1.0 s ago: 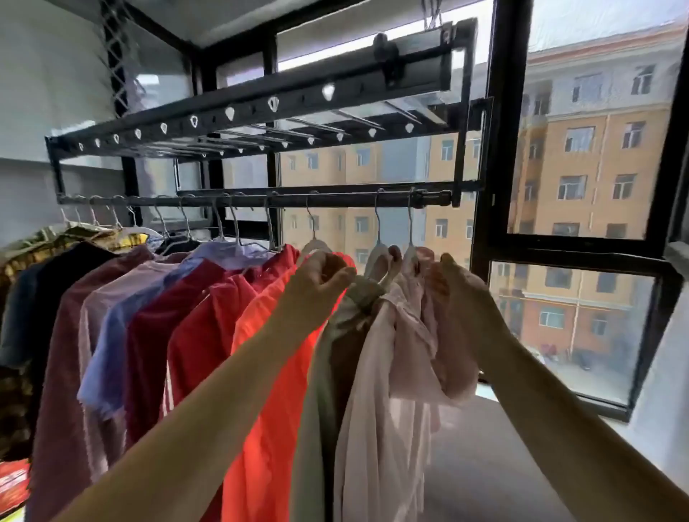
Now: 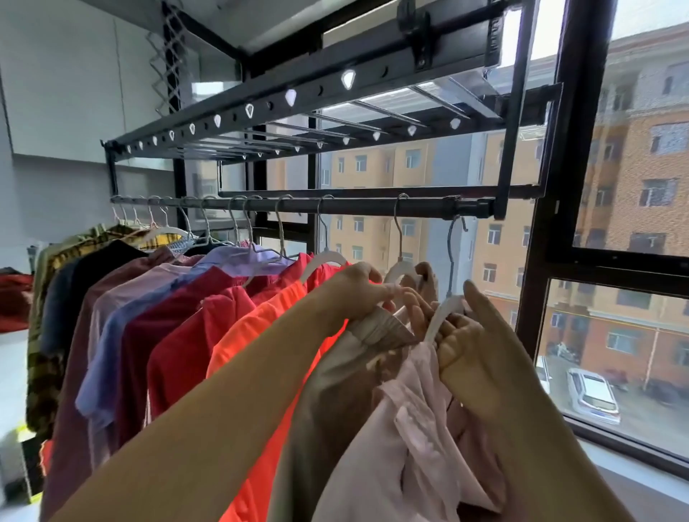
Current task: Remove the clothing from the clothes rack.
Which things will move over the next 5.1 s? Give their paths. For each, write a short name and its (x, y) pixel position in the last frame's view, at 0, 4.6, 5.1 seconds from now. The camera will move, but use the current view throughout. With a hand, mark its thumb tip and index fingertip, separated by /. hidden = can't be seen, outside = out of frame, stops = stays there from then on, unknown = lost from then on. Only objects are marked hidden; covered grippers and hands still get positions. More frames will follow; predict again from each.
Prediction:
red white-striped garment on hanger: (188, 355) (221, 293) hidden
lavender shirt on hanger: (113, 344) (113, 344) (245, 260)
left hand: (402, 282)/(392, 285) (201, 299)/(202, 336) (222, 250)/(221, 245)

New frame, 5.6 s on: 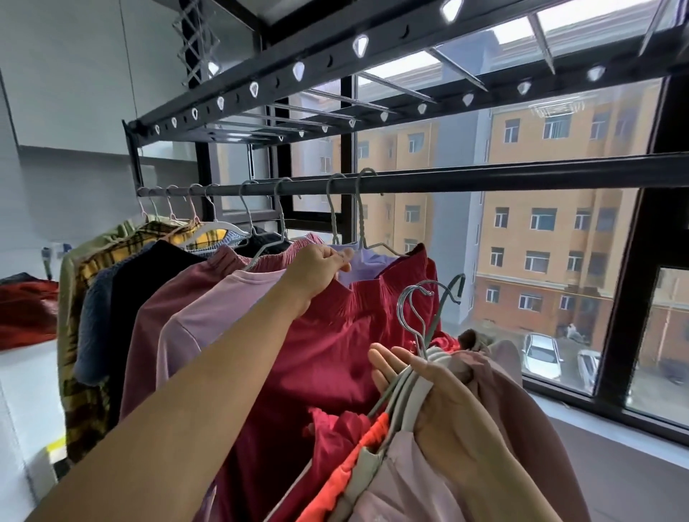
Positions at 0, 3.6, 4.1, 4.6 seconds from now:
dark red trousers on hanger: (334, 350) hidden (113, 459) hidden
lavender shirt on hanger: (364, 266) hidden (171, 472) hidden

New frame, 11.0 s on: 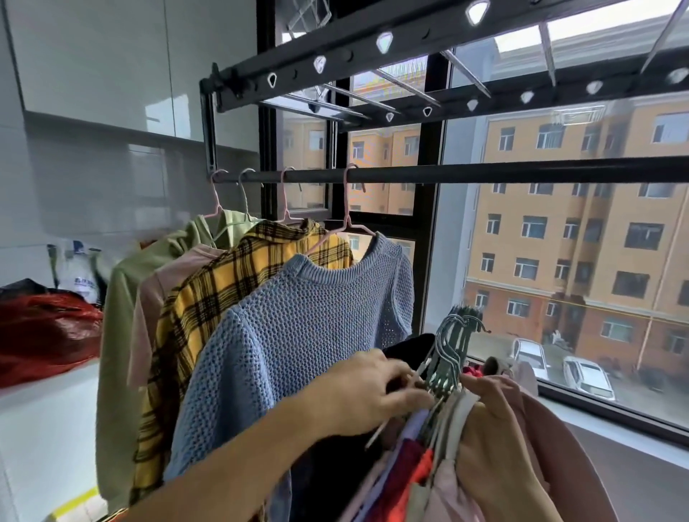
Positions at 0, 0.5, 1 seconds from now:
blue knitted top on hanger: (296, 339) (315, 345) (292, 414)

